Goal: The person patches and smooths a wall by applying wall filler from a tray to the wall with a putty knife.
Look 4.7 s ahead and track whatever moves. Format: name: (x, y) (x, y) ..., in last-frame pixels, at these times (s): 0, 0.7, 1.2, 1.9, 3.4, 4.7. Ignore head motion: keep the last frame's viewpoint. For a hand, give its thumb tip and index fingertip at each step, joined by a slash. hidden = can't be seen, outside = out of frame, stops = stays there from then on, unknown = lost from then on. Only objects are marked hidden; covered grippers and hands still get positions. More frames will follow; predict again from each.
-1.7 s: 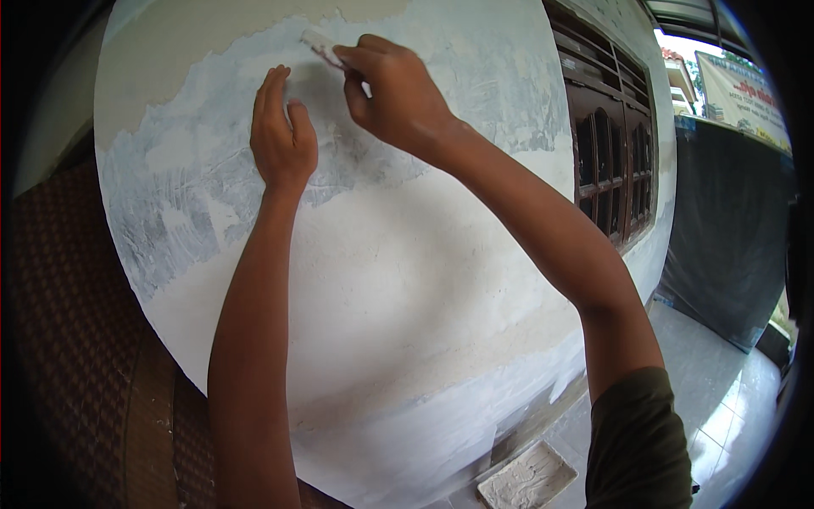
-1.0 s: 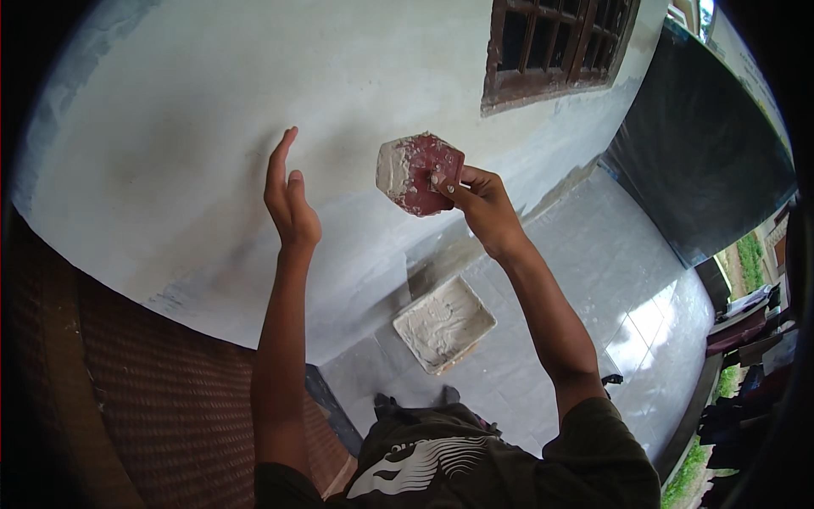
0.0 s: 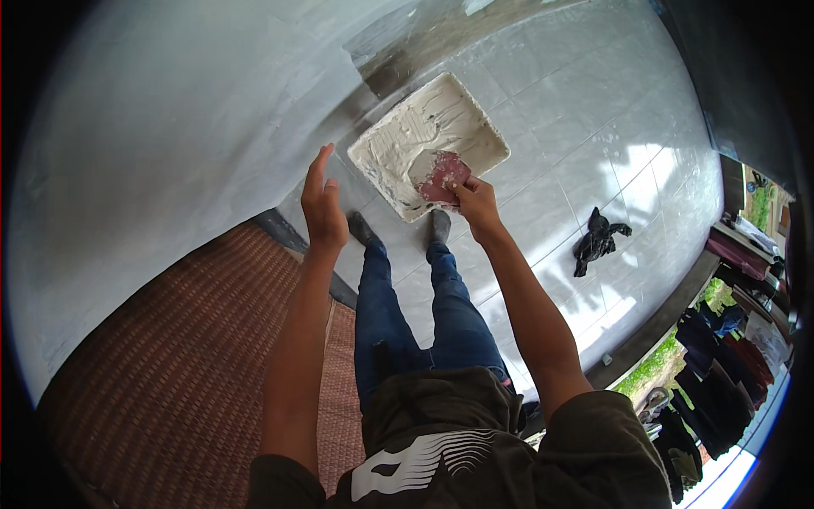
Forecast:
red plastic putty knife: (439, 178) (412, 165) (400, 157) (383, 154) hidden hidden
left hand: (330, 181)/(329, 147) (337, 188)/(341, 163) unknown
right hand: (446, 181)/(441, 180) (413, 167)/(416, 175) (401, 160)/(402, 167) (387, 159)/(385, 156) unknown

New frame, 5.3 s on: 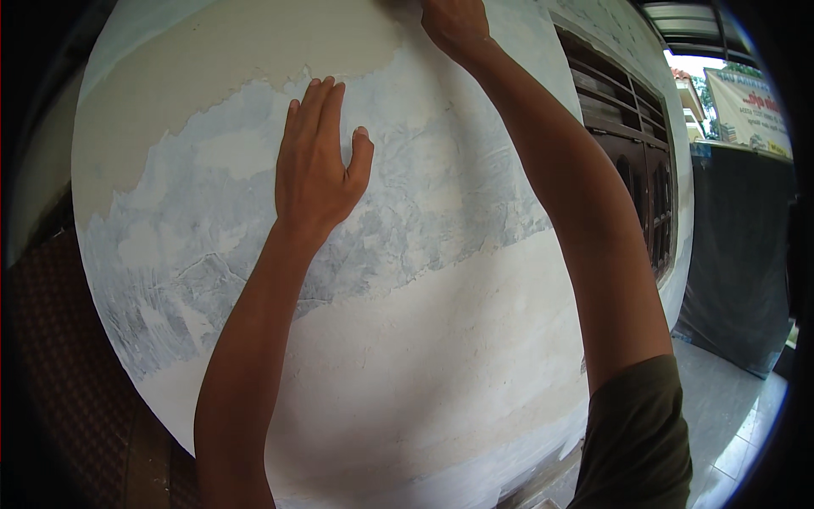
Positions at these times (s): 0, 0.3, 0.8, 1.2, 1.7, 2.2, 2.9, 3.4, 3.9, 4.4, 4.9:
red plastic putty knife: (427, 45) (407, 42) (396, 19) hidden hidden hidden (397, 15) (413, 11) (424, 7) hidden hidden
right hand: (429, 0)/outside (440, 56)/(429, 45) (430, 30)/(418, 22) outside outside outside (431, 26)/(423, 17) (441, 22)/(432, 13) (451, 17)/(443, 9) (447, 9)/(440, 3) (456, 7)/(452, 1)

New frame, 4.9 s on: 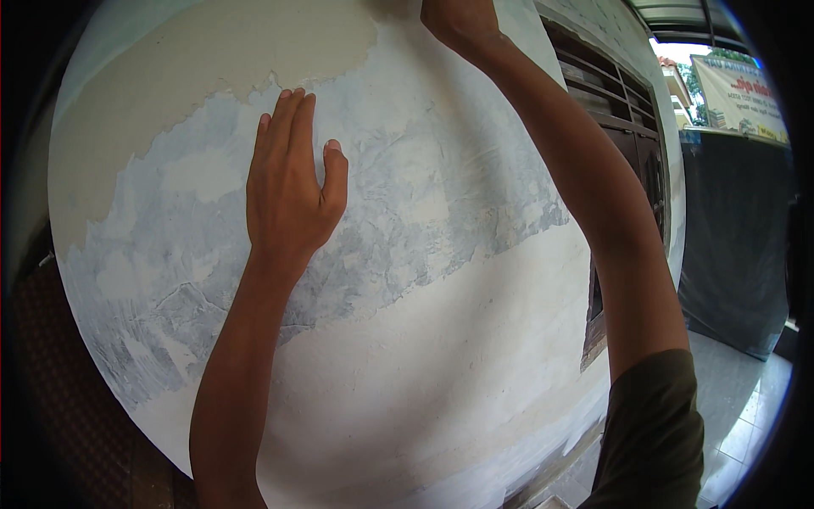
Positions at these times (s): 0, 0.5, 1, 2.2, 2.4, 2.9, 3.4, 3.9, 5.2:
red plastic putty knife: hidden hidden hidden hidden (353, 48) (352, 41) (338, 38) (357, 50) (377, 42)
right hand: (430, 0)/outside (425, 2)/outside (420, 4)/outside outside (398, 44)/(380, 32) (390, 44)/(373, 34) (381, 34)/(372, 27) (399, 49)/(378, 35) outside

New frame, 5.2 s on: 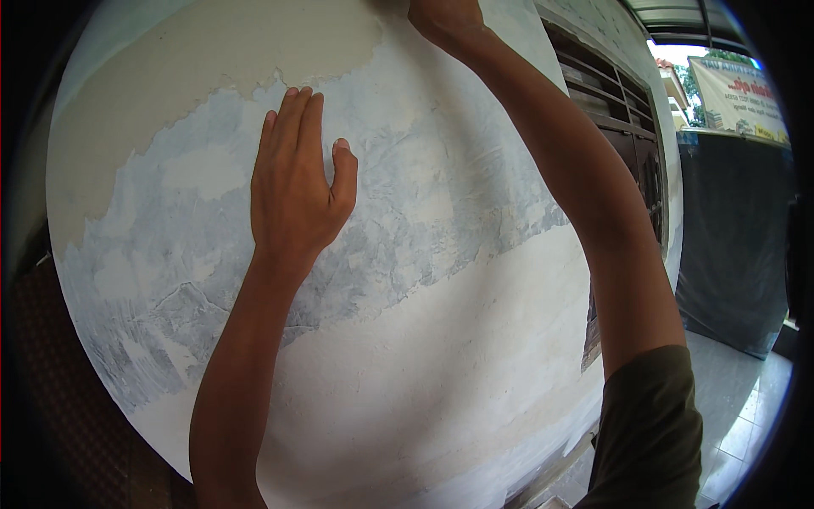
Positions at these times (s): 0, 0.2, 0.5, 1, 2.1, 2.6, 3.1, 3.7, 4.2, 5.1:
red plastic putty knife: (378, 43) (380, 42) hidden hidden (390, 10) hidden hidden (352, 37) (377, 35) (393, 10)
right hand: outside (418, 56)/(405, 44) outside outside (419, 18)/(414, 13) (408, 7)/(411, 1) (400, 13)/(403, 9) (388, 40)/(387, 35) (413, 44)/(406, 36) (418, 15)/(416, 13)

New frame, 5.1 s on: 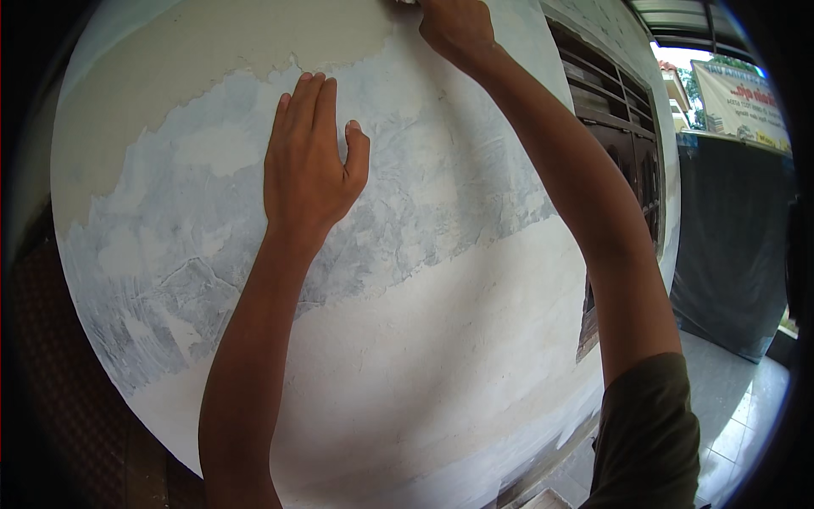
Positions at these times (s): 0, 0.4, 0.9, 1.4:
red plastic putty knife: (408, 3) (522, 130) (555, 370) (575, 448)
left hand: (345, 125)/(327, 85) (348, 137)/(328, 100) (454, 355)/(448, 310) (509, 452)/(513, 424)
right hand: (433, 9)/(430, 6) (532, 140)/(528, 130) (561, 378)/(558, 365) (580, 450)/(578, 442)

